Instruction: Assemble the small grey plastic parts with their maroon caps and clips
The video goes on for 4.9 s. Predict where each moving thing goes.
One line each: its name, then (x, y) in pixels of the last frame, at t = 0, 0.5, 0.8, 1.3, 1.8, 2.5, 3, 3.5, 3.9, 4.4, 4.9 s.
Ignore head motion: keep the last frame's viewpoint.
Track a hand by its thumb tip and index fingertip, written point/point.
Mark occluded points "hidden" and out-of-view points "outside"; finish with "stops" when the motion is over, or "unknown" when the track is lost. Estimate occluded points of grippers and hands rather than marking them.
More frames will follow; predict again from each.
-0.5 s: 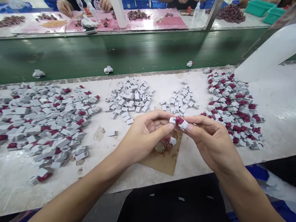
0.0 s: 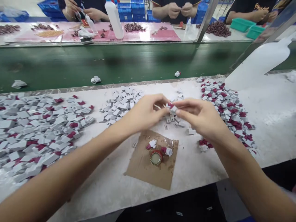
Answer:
grey and maroon plastic part: (173, 109) (135, 92) (105, 79) stops
grey and maroon plastic part: (177, 74) (170, 70) (180, 74) (184, 159) (190, 162) (157, 168) (181, 138) (181, 136) (180, 134) (181, 106) (159, 73)
grey and maroon plastic part: hidden hidden hidden (224, 68) (224, 68) (224, 68) (224, 68) (224, 68) (224, 68) (224, 68) (181, 74)
small grey plastic clip: hidden hidden hidden hidden (135, 131) (147, 134) (163, 131) (170, 131) (171, 128) (175, 108) hidden
right hand: (175, 107)/(172, 103) (164, 70)/(166, 69) (177, 77)/(181, 76) (188, 161)/(184, 155) (196, 169)/(191, 164) (170, 166)/(162, 171) (188, 135)/(189, 133) (184, 132)/(184, 131) (181, 133)/(180, 130) (181, 111)/(181, 111) (178, 73)/(175, 71)

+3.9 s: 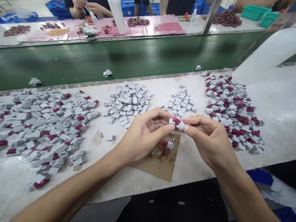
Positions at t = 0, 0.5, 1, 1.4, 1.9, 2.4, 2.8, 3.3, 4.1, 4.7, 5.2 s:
grey and maroon plastic part: (179, 124) (181, 81) (161, 66) (93, 69) stops
grey and maroon plastic part: (198, 68) (198, 68) (184, 68) (189, 114) (192, 141) (192, 146) (190, 150) (181, 150) (167, 153) (177, 144) (180, 123)
small grey plastic clip: (172, 121) (177, 101) hidden hidden hidden hidden hidden hidden hidden hidden hidden
small grey plastic clip: hidden hidden hidden hidden hidden hidden hidden (129, 152) (151, 140) (170, 139) (174, 121)
left hand: (178, 125)/(177, 123) (181, 105)/(183, 104) (162, 69)/(161, 66) (151, 94)/(147, 93) (144, 89)/(143, 94) (145, 92)/(144, 96) (135, 124)/(136, 126) (129, 153)/(131, 149) (157, 144)/(157, 137) (177, 143)/(175, 138) (180, 124)/(180, 123)
right hand: (182, 126)/(181, 123) (182, 104)/(182, 105) (181, 67)/(178, 66) (190, 119)/(187, 116) (195, 146)/(189, 139) (195, 151)/(191, 146) (194, 154)/(190, 154) (186, 151)/(185, 148) (176, 150)/(173, 149) (183, 142)/(185, 140) (182, 124)/(183, 122)

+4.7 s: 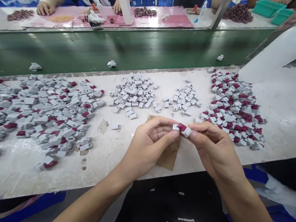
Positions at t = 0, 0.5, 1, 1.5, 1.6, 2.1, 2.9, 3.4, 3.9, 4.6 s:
grey and maroon plastic part: (185, 129) (188, 112) (168, 63) (161, 48) stops
grey and maroon plastic part: (220, 57) (220, 57) (206, 53) (190, 49) (198, 51) (196, 100) (166, 139) (162, 141) (187, 121) (193, 117)
small grey plastic clip: (176, 128) (180, 112) hidden hidden hidden hidden hidden hidden hidden hidden
small grey plastic clip: hidden hidden hidden hidden hidden hidden (144, 107) (129, 140) (161, 125) (179, 119)
left hand: (182, 132)/(180, 127) (186, 114)/(186, 114) (165, 65)/(165, 63) (187, 68)/(186, 61) (190, 72)/(191, 70) (185, 110)/(187, 110) (144, 110)/(146, 112) (131, 142)/(133, 138) (167, 131)/(166, 123) (191, 126)/(186, 119)
right hand: (188, 131)/(190, 129) (188, 115)/(188, 112) unknown

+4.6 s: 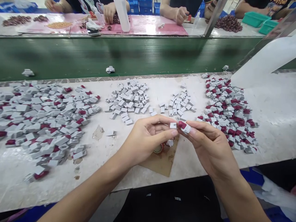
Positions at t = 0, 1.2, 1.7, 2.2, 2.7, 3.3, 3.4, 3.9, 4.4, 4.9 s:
grey and maroon plastic part: (184, 126) (157, 66) (97, 60) stops
grey and maroon plastic part: hidden (213, 84) (201, 92) (186, 129) (171, 148) (164, 143) (173, 132) (185, 118) (171, 101) (158, 63)
grey and maroon plastic part: (226, 68) (226, 68) (226, 68) (226, 68) (226, 68) (226, 68) (226, 68) (226, 68) (226, 68) (168, 63)
small grey plastic clip: hidden hidden hidden hidden (149, 110) (151, 118) (158, 119) (172, 121) (167, 106) hidden
left hand: (185, 133)/(180, 125) (161, 68)/(156, 65) (190, 115)/(193, 115) (155, 117)/(163, 115) (152, 114)/(147, 112) (160, 129)/(154, 117) (167, 128)/(162, 118) (183, 128)/(176, 121) (173, 110)/(172, 107) (158, 70)/(156, 68)
right hand: (188, 128)/(187, 124) (208, 92)/(204, 90) (193, 118)/(194, 108) (187, 140)/(186, 134) (176, 152)/(172, 148) (171, 147)/(167, 145) (178, 136)/(176, 133) (188, 122)/(187, 121) (174, 106)/(173, 104) (167, 67)/(164, 66)

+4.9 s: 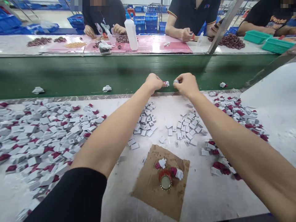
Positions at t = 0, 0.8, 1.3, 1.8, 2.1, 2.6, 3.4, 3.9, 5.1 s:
grey and maroon plastic part: (166, 83) (69, 100) stops
grey and maroon plastic part: (176, 82) (215, 185) (209, 213) outside hidden (224, 185) (188, 121) (171, 85) (120, 89)
grey and maroon plastic part: (223, 84) (223, 84) (223, 84) (223, 84) (223, 84) (223, 84) (223, 84) (183, 83) (208, 191)
small grey plastic clip: hidden (153, 110) (144, 165) (145, 170) (159, 157) (190, 152) (180, 116) hidden hidden
left hand: (166, 88)/(164, 85) (152, 112)/(153, 111) (146, 168)/(147, 165) (150, 173)/(150, 166) (164, 162)/(163, 155) (205, 169)/(197, 150) (185, 121)/(185, 118) (169, 89)/(168, 87) (176, 153)/(171, 148)
right hand: (175, 86)/(172, 84) (212, 186)/(210, 184) (201, 198)/(195, 195) (184, 194)/(174, 197) (186, 192)/(180, 195) (214, 159)/(213, 156) (186, 117)/(185, 116) (181, 88)/(179, 83) (207, 188)/(204, 185)

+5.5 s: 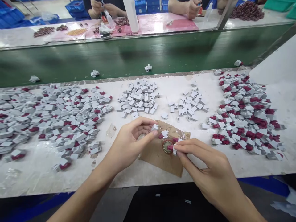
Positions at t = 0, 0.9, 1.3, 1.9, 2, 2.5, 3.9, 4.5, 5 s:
grey and maroon plastic part: (173, 149) (189, 128) (192, 106) (169, 63) (169, 63) (164, 57) stops
grey and maroon plastic part: (238, 63) (238, 63) (238, 63) (208, 58) (203, 56) (197, 110) (170, 150) (176, 146) (195, 127)
small grey plastic clip: (155, 127) (179, 126) (184, 107) hidden hidden hidden hidden hidden hidden
small grey plastic clip: hidden hidden hidden hidden hidden hidden (148, 140) (150, 143) (180, 125)
left hand: (160, 130)/(158, 126) (186, 132)/(183, 127) (189, 109)/(188, 109) (169, 70)/(169, 64) (174, 70)/(175, 63) (193, 119)/(196, 119) (150, 141)/(149, 139) (149, 144)/(154, 143) (186, 128)/(185, 123)
right hand: (179, 151)/(171, 151) (191, 130)/(190, 127) (191, 108)/(189, 105) (205, 54)/(204, 57) (201, 59)/(199, 59) (198, 119)/(193, 113) (178, 153)/(173, 155) (182, 149)/(179, 151) (198, 126)/(199, 125)

